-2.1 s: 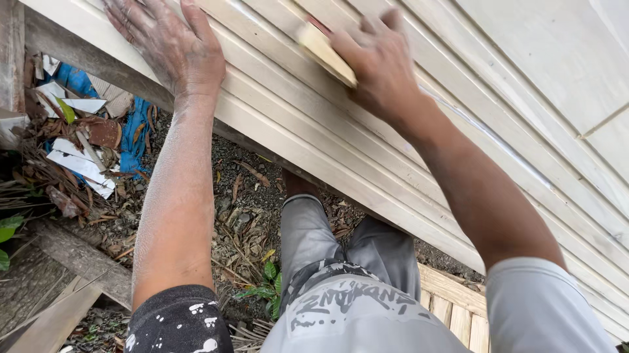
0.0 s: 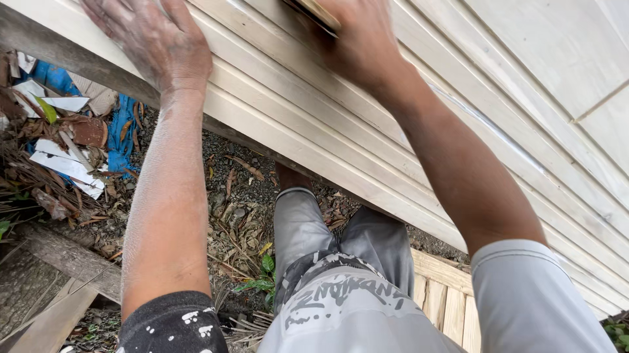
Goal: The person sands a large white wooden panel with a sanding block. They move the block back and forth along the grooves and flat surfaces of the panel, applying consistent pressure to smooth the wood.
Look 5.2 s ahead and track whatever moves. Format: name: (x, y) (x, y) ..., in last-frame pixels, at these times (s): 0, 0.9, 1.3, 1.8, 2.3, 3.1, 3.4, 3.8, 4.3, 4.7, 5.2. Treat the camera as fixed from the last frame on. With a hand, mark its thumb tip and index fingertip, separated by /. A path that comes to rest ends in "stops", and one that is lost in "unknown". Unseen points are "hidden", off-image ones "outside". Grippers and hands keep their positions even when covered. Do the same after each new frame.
wooden sanding block with red sandpaper: (314, 14) (480, 179) (395, 126) (509, 263) (467, 278) (512, 175) (467, 106) (491, 122) (552, 181) (576, 189) (547, 175)
left hand: outside (248, 51)/(199, 24) (294, 89)/(251, 67) (357, 148)/(344, 113) (473, 326)/(470, 278) (505, 186)/(511, 176) (467, 111)/(485, 104) (482, 124)/(503, 124) (547, 178)/(570, 182) (543, 183)/(568, 175) (540, 176)/(559, 177)
right hand: (327, 40)/(320, 24) (491, 166)/(486, 168) (409, 137)/(417, 129) (489, 261)/(508, 248) (440, 283)/(453, 283) (494, 235)/(506, 243) (488, 220)/(487, 231) (492, 224)/(488, 234) (530, 227)/(539, 233) (592, 204)/(606, 202) (573, 207)/(590, 203)

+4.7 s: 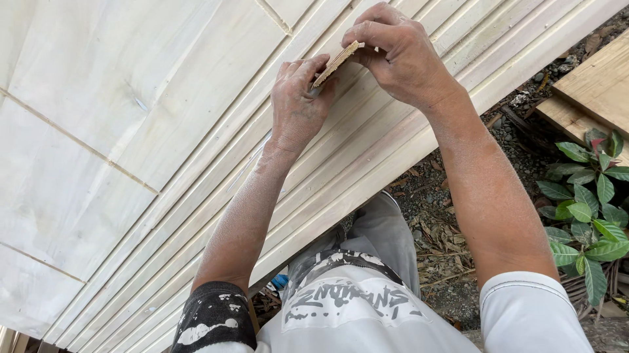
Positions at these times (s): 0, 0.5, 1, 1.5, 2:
wooden sanding block with red sandpaper: (335, 65) (328, 76) (335, 79) (385, 47) (395, 43)
left hand: (332, 86)/(326, 61) (333, 78)/(332, 63) (336, 72)/(335, 61) (355, 59)/(359, 41) (367, 55)/(367, 35)
right hand: (349, 54)/(343, 46) (367, 53)/(365, 34) (435, 49)/(441, 34) (434, 52)/(440, 34) (435, 50)/(445, 32)

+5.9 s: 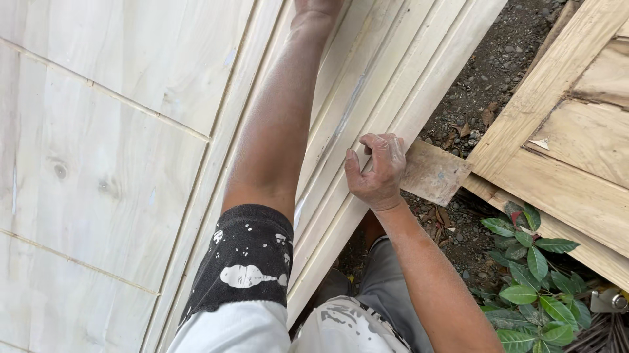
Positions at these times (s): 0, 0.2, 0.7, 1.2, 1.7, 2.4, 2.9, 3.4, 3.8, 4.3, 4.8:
wooden sanding block with red sandpaper: hidden hidden (275, 99) (237, 219) (229, 245) (220, 275) (221, 299) (222, 325) (219, 268) (211, 294) outside
right hand: (350, 149)/(362, 141) (352, 152)/(363, 144) (354, 153)/(365, 143) (354, 152)/(364, 144) (367, 146)/(376, 140) (331, 190)/(338, 188) (326, 194)/(334, 192) (342, 185)/(349, 183) (367, 180)/(366, 171) (383, 165)/(376, 154) (374, 164)/(370, 160)

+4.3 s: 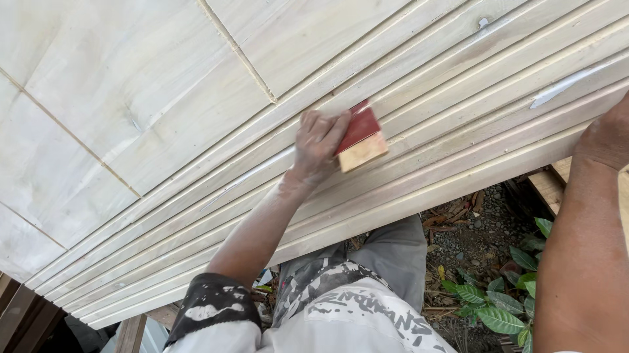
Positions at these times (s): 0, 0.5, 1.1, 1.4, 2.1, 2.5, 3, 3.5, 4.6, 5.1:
wooden sanding block with red sandpaper: (360, 137) (224, 207) (415, 69) (403, 79) outside (390, 58) (320, 85) outside outside outside
left hand: (355, 136)/(346, 114) (235, 191)/(227, 179) (392, 72)/(399, 47) (407, 63)/(417, 38) outside (406, 57)/(406, 29) (345, 92)/(334, 78) outside outside outside
right hand: (625, 98)/(610, 83) (623, 89)/(611, 84) outside outside outside outside outside outside outside outside

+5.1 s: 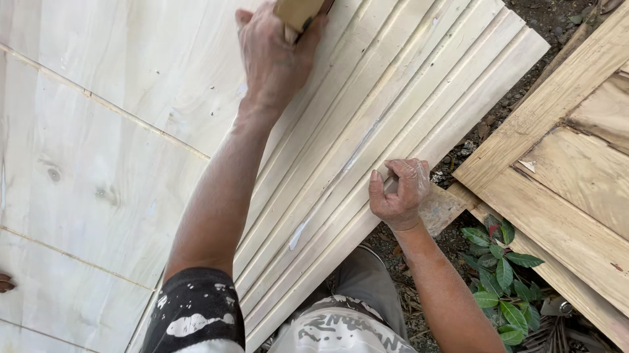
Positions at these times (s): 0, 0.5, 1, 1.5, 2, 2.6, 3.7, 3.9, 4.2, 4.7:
wooden sanding block with red sandpaper: (302, 12) (283, 2) outside outside (221, 88) (137, 299) (192, 246) (185, 261) (169, 295) (186, 283)
right hand: (378, 170)/(389, 164) (380, 172)/(391, 167) (381, 167)/(394, 161) (379, 174)/(393, 167) (397, 167)/(405, 164) (323, 215)/(342, 196) (315, 225)/(322, 208) (313, 224)/(317, 208) (316, 223)/(320, 208) (318, 224)/(323, 208)

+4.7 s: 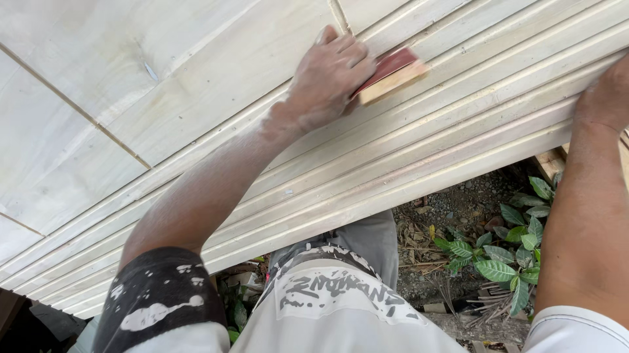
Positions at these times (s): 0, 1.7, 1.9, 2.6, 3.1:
wooden sanding block with red sandpaper: (391, 76) (334, 124) (366, 100) (352, 131) (198, 219)
left hand: (357, 84)/(356, 79) (312, 111)/(307, 113) (341, 88)/(337, 84) (319, 120)/(318, 118) (196, 208)/(197, 204)
right hand: (628, 50)/(607, 41) (531, 84)/(535, 72) (521, 93)/(529, 80) (517, 92)/(523, 76) (559, 85)/(605, 68)

